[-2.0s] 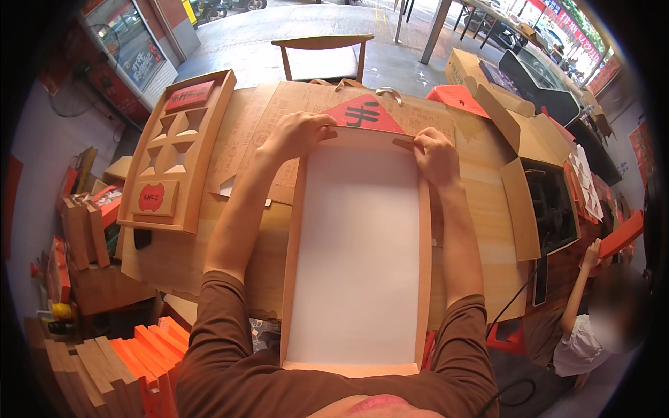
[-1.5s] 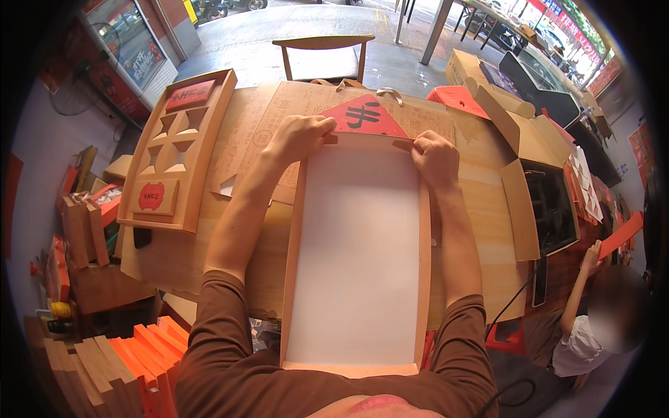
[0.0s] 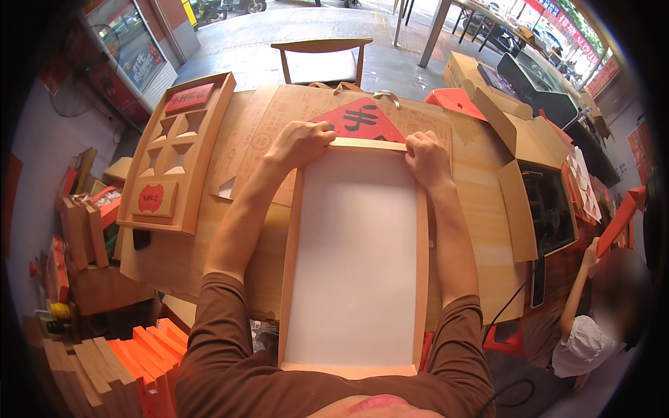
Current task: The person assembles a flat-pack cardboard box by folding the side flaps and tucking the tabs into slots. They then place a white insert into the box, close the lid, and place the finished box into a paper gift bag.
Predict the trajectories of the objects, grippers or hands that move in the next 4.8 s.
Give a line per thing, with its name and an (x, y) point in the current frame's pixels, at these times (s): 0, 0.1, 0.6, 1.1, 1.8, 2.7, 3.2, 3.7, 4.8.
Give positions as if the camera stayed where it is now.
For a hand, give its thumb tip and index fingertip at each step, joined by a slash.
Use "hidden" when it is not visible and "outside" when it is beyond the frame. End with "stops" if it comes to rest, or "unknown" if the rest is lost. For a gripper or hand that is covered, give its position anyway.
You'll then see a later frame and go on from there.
kraft box lid with white inside and red diamond label: (355, 255) (355, 255) (356, 257) (357, 256) (357, 257) (357, 261) (358, 262) (358, 256) (317, 243)
left hand: (326, 142)/(322, 142) (325, 142)/(322, 144) (325, 147)/(322, 144) (312, 150)/(315, 150) (313, 147)/(316, 147) (308, 147)/(309, 149) (308, 149)/(309, 150) (308, 154)/(298, 156) (364, 159)/(370, 149)
right hand: (409, 153)/(412, 151) (409, 153)/(413, 153) (406, 152)/(407, 148) (406, 161)/(410, 149) (414, 159)/(411, 151) (418, 163)/(414, 157) (414, 162)/(412, 157) (416, 156)/(416, 154) (384, 165)/(381, 144)

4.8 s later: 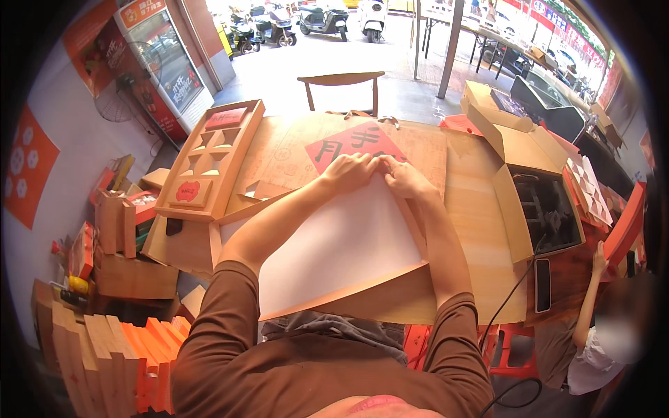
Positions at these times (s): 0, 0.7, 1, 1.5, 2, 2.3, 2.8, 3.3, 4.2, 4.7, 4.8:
kraft box lid with white inside and red diamond label: (326, 245) (319, 248) (317, 253) (306, 247) (304, 251) (304, 252) (302, 247) (301, 250) (309, 261) stops
left hand: (369, 173)/(373, 164) (372, 184)/(375, 176) (362, 208)/(362, 209) (375, 178)/(374, 180) (387, 184)/(381, 181) (374, 179)/(373, 180) (381, 178)/(384, 180) (380, 188)/(384, 187) (366, 194)/(369, 183) (239, 193)/(232, 185) (217, 197)/(209, 194)
right hand: (386, 177)/(384, 160) (385, 180)/(380, 175) (386, 183)/(385, 176) (389, 174)/(388, 169) (388, 175)/(385, 171) (388, 176)/(384, 172) (388, 175)/(383, 170) (386, 181)/(382, 174) (385, 185)/(387, 182) stops

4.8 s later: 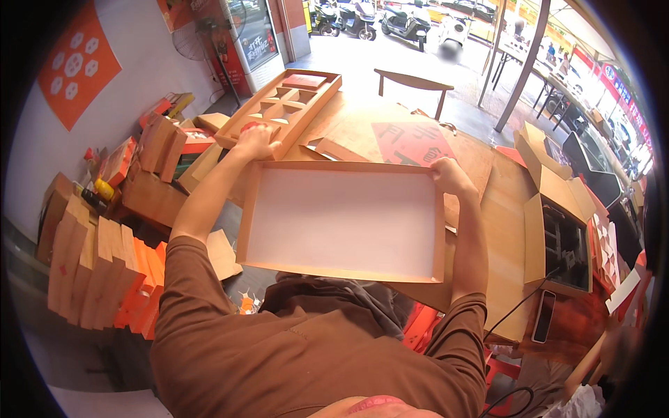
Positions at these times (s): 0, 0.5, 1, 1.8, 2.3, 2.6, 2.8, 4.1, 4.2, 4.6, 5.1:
kraft box lid with white inside and red diamond label: (344, 220) (368, 206) (391, 122) (405, 98) (393, 134) (404, 144) (409, 140) (393, 185) (391, 183) (398, 184) (406, 185)
kraft box base with compartment insert and red labels: (280, 110) (282, 104) (317, 125) (403, 187) (403, 187) (403, 187) (403, 187) hidden hidden hidden hidden
left hand: (281, 141)/(274, 137) (283, 130)/(277, 131) (315, 155)/(309, 155) (266, 91)/(299, 94) (311, 122)/(322, 128) (314, 133)/(321, 130) (299, 118)/(323, 119) (304, 173)/(312, 167) (301, 169)/(311, 163) (314, 181)/(315, 165) (326, 189)/(319, 165)
right hand: (432, 174)/(432, 175) (463, 165)/(461, 165) (511, 158)/(506, 163) (531, 151)/(534, 140) (507, 155)/(510, 146) (514, 163)/(513, 151) (527, 170)/(526, 156) (506, 239)/(512, 222) (508, 240)/(513, 222) (509, 239)/(517, 225) (509, 243)/(521, 229)

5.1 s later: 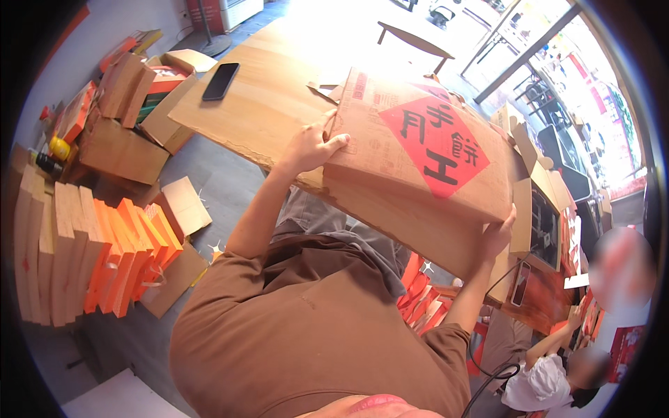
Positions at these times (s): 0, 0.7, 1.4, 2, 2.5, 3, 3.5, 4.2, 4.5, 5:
kraft box lid with white inside and red diamond label: (422, 146) (431, 150) (409, 157) (397, 166) (392, 183) (390, 183) (384, 192) (462, 121) (441, 134) (453, 120)
left hand: (346, 139)/(333, 111) (341, 138)/(335, 115) (313, 122)/(308, 104) (348, 75)/(351, 77) (338, 91)/(338, 97) (346, 109)/(335, 79) (270, 156)/(274, 143) (377, 75)/(370, 41) (432, 172)/(461, 156) (414, 125)/(448, 98)
right hand: (501, 215)/(512, 205) (496, 223)/(504, 207) (475, 229)/(476, 217) (491, 181)/(483, 174) (488, 188)/(482, 182) (485, 195)/(479, 187) (479, 213)/(469, 209) (522, 197)/(516, 185) (471, 164)/(480, 170) (453, 140)/(496, 105)

